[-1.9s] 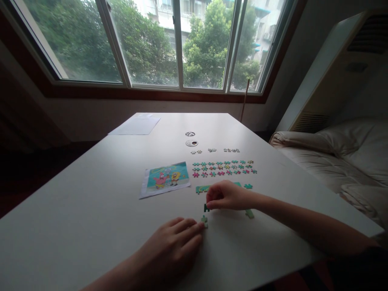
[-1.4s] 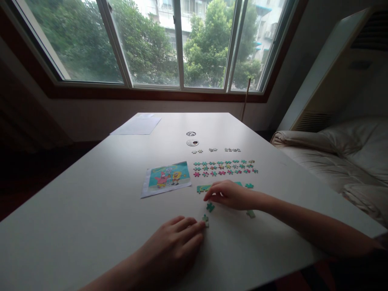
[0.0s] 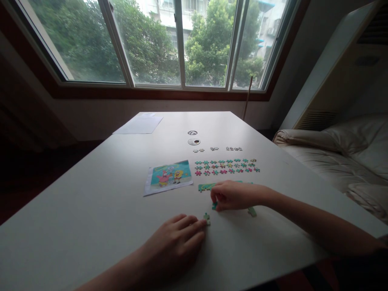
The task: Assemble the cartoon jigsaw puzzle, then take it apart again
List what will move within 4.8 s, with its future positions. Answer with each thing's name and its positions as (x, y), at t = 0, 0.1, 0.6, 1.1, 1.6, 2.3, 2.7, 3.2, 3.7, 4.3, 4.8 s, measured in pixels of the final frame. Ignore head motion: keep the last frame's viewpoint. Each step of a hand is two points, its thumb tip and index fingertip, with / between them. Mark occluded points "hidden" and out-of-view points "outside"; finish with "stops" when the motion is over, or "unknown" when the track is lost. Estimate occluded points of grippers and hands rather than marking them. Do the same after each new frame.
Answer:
teal jigsaw piece: (215, 206) (214, 206) (213, 209) (205, 210) stops
teal jigsaw piece: (251, 185) (251, 185) (251, 185) (251, 185) (251, 185) (251, 185) (251, 185) (251, 185) (251, 185) (251, 186) (231, 184)
left hand: (200, 241)/(206, 241) (200, 241)/(205, 241) (200, 241)/(206, 241) (200, 241)/(207, 240) (200, 241)/(208, 240) (194, 231)/(204, 225) (191, 228)/(203, 217) (190, 230)/(205, 217) stops
right hand: (218, 211)/(216, 206) (217, 213)/(220, 206) (217, 216)/(214, 207) (205, 213)/(206, 209) (204, 211)/(205, 208) (254, 175)/(253, 175) (256, 183)/(254, 182) (255, 188)/(252, 183) (255, 189)/(254, 184) (254, 188)/(255, 185) (233, 185)/(230, 183)

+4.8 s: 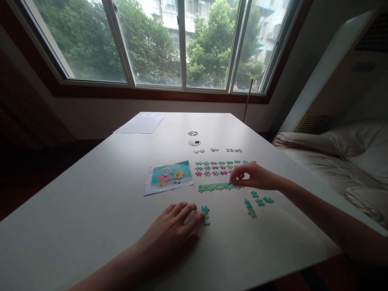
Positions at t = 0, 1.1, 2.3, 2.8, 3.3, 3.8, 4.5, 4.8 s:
teal jigsaw piece: (206, 210) (206, 210) (211, 215) (212, 217) (212, 218) (210, 216) (208, 210) (208, 210)
teal jigsaw piece: (232, 184) (215, 201) (214, 207) (212, 209) (211, 210) (209, 207) (206, 202) (205, 203)
small pale green jigsaw section: (207, 221) (207, 221) (209, 226) (211, 229) (210, 229) (209, 228) stops
right hand: (234, 185)/(231, 183) (215, 197)/(209, 200) (219, 207)/(215, 206) (213, 206)/(209, 207) (211, 208)/(208, 209) (217, 198)/(216, 199) (269, 193)/(265, 191) (268, 202)/(264, 194)

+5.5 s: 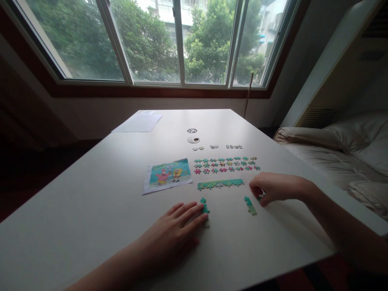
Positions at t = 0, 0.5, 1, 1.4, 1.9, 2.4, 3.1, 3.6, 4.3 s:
teal jigsaw piece: (206, 209) (206, 209) (206, 209) (211, 216) (212, 216) (210, 215) (209, 221) (200, 209) (200, 207)
teal jigsaw piece: (203, 201) (203, 201) (203, 201) (210, 208) (210, 208) (210, 208) (207, 213) (199, 202) (199, 200)
teal jigsaw piece: (259, 198) (258, 198) (235, 197) (214, 196) (210, 200) (210, 200) (205, 204) (199, 196) (199, 195)
small pale green jigsaw section: (207, 223) (207, 223) (207, 223) (208, 225) (209, 227) (210, 230) (211, 233) (202, 219) (201, 217)
left hand: (191, 236)/(209, 218) (192, 238)/(209, 218) (192, 237)/(209, 218) (201, 252)/(216, 224) (201, 252)/(216, 226) (198, 250)/(213, 224) (184, 201)/(192, 189) (183, 201)/(191, 190) (187, 206)/(197, 193)
right hand: (265, 204)/(260, 200) (265, 205)/(258, 199) (263, 201)/(260, 198) (215, 197)/(215, 195) (212, 199)/(210, 199) (217, 193)/(216, 194) (211, 200)/(209, 201) (205, 191)/(203, 191) (204, 191)/(202, 192)

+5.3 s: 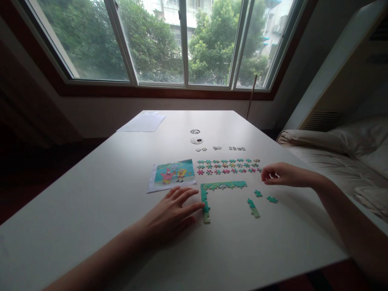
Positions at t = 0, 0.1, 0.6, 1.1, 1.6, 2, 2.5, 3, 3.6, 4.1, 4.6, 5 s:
teal jigsaw piece: (258, 193) (258, 193) (258, 193) (258, 193) (258, 193) (262, 194) (249, 188) (250, 186) (249, 196) (248, 198) stops
left hand: (192, 217)/(205, 207) (193, 218)/(206, 209) (193, 219)/(206, 209) (236, 240)/(240, 230) (258, 246)/(262, 227) (260, 251)/(264, 228) (260, 253)/(263, 231) stops
right hand: (266, 183)/(265, 184) (269, 185)/(268, 185) (278, 207)/(273, 200) (272, 203)/(267, 195) (261, 199)/(261, 193) (264, 201)/(263, 196) (253, 192)/(247, 191) (252, 190)/(246, 185) (251, 196)/(246, 194) (250, 198)/(245, 198) (249, 199)/(246, 199) (267, 194)/(262, 191)

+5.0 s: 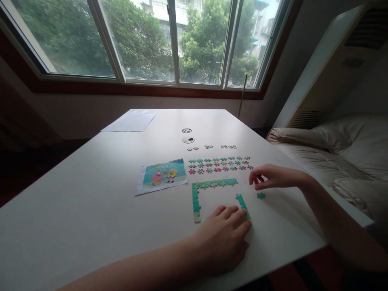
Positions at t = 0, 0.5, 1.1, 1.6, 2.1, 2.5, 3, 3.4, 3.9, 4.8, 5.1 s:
teal jigsaw piece: (261, 196) (261, 197) (249, 189) (240, 188) stops
left hand: (249, 246)/(253, 226) (248, 247)/(252, 226) (249, 246)/(251, 218) (250, 246)/(253, 221) (251, 247)/(254, 221) (250, 246)/(254, 221) (250, 247)/(256, 221) (250, 247)/(256, 221) (252, 245)/(253, 216) (253, 245)/(254, 215) (242, 230)/(243, 204)
right hand: (257, 190)/(252, 187) (265, 202)/(261, 196) (252, 191)/(251, 190) (240, 188)/(235, 187) (237, 192)/(235, 187) (244, 186)/(244, 187) (243, 196)/(241, 189) (243, 196)/(241, 189) (241, 193)/(240, 186) (235, 181)/(237, 181) (240, 180)/(241, 179)

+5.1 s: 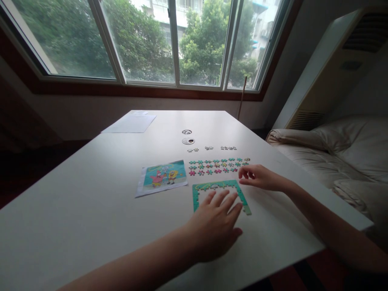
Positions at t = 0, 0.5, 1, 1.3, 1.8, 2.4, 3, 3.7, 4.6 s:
left hand: (243, 232)/(243, 206) (191, 203)/(197, 191) (198, 215)/(195, 185) (197, 216)/(192, 186) (196, 218)/(191, 186) (195, 220)/(191, 187) (184, 207)/(172, 189) (183, 207)/(172, 189) (184, 201)/(184, 186)
right hand: (240, 182)/(242, 181) (240, 189)/(241, 185) (249, 211)/(233, 181) (247, 212)/(231, 183) (246, 213)/(230, 182) (247, 212)/(230, 182) (248, 213)/(230, 182) (249, 214)/(230, 182) (247, 207)/(231, 183)

